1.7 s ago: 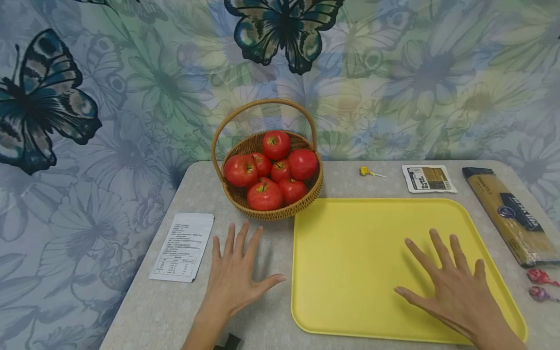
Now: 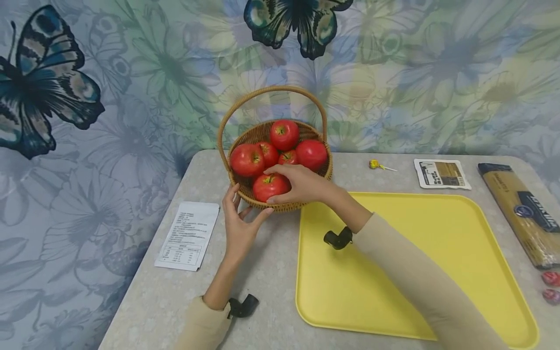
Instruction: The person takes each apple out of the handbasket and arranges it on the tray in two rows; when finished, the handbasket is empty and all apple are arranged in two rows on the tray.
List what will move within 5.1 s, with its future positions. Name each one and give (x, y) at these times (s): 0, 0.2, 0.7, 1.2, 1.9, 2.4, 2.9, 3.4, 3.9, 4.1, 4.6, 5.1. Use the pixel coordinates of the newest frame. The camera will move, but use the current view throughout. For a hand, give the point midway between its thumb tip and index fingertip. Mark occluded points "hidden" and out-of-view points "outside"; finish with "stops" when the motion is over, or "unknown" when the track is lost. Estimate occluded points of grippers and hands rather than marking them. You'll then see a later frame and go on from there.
red apple: (271, 188) (272, 188) (291, 179) (342, 204) (334, 213) stops
red apple: (312, 155) (312, 155) (312, 155) (312, 155) (312, 155) (312, 155) (311, 156) (310, 156) (309, 156) (314, 149) (369, 182) (373, 216)
right hand: (260, 188) (260, 187) (283, 181) (334, 205) (327, 215) (320, 182) (295, 158) (295, 161) (295, 158) (303, 151) (361, 180) (368, 215)

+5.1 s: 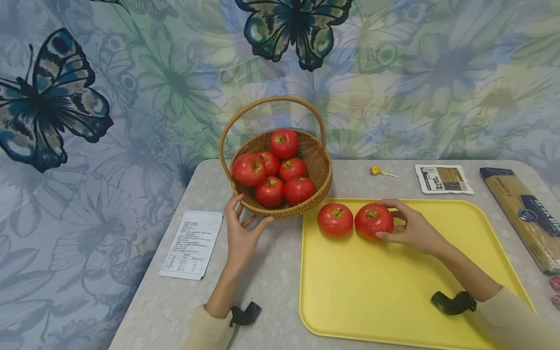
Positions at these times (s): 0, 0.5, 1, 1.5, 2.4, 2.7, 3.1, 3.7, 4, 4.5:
red apple: (299, 191) (299, 191) (299, 191) (299, 191) (297, 190) (295, 185) (320, 166) (410, 208) (417, 224) (417, 225)
right hand: (369, 220) (370, 216) (313, 185) (283, 187) (285, 192) (284, 187) (308, 171) (395, 214) (403, 227) (399, 230)

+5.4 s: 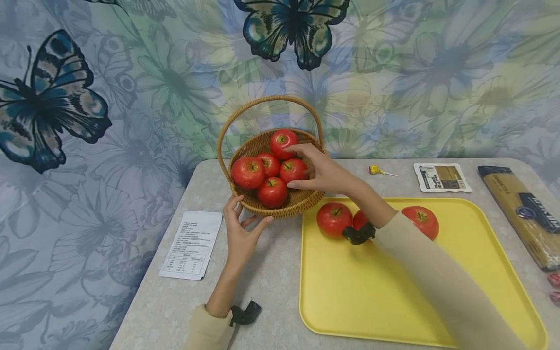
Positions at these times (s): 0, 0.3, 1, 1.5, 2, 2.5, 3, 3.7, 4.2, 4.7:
red apple: (248, 172) (248, 172) (247, 173) (253, 170) (341, 162) (454, 202) (462, 227) stops
right hand: (280, 169) (253, 168) (237, 171) (243, 169) (332, 165) (442, 205) (448, 226) (399, 195) (303, 174) (258, 186)

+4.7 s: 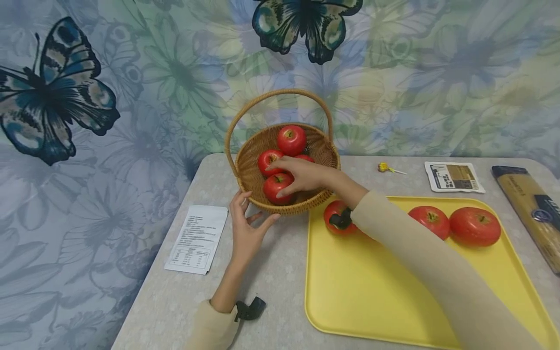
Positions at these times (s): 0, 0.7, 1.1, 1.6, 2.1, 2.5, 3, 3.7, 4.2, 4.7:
red apple: (279, 189) (279, 190) (280, 185) (330, 197) (350, 263) stops
red apple: (304, 159) (304, 159) (304, 159) (304, 159) (304, 159) (304, 159) (304, 159) (304, 159) (302, 186) (303, 176)
right hand: (266, 183) (269, 194) (270, 186) (318, 205) (339, 270) (334, 271) (331, 275) (291, 182) (290, 187) (292, 177)

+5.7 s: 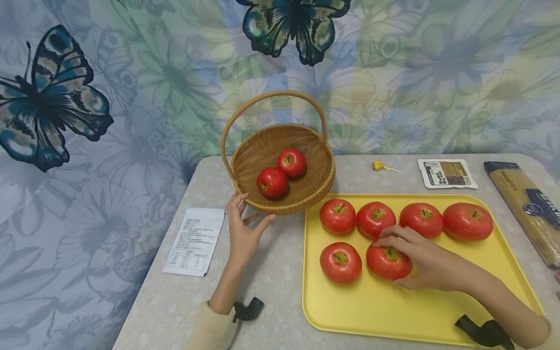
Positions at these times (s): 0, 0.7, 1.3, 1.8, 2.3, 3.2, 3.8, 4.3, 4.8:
red apple: (272, 183) (272, 183) (272, 183) (271, 187) (270, 185) (407, 206) (435, 257) (437, 260) (432, 261)
right hand: (377, 266) (356, 229) (266, 186) (260, 190) (260, 187) (402, 208) (430, 257) (434, 259) (408, 222)

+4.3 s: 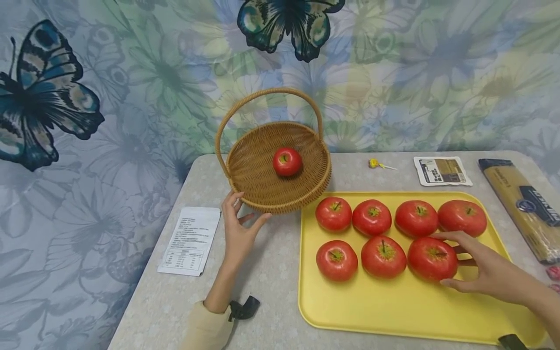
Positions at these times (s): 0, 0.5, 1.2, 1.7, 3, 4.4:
red apple: (287, 161) (287, 161) (287, 161) (280, 162) (327, 164) (481, 260)
right hand: (430, 257) (404, 221) (286, 159) (270, 163) (327, 167) (474, 256)

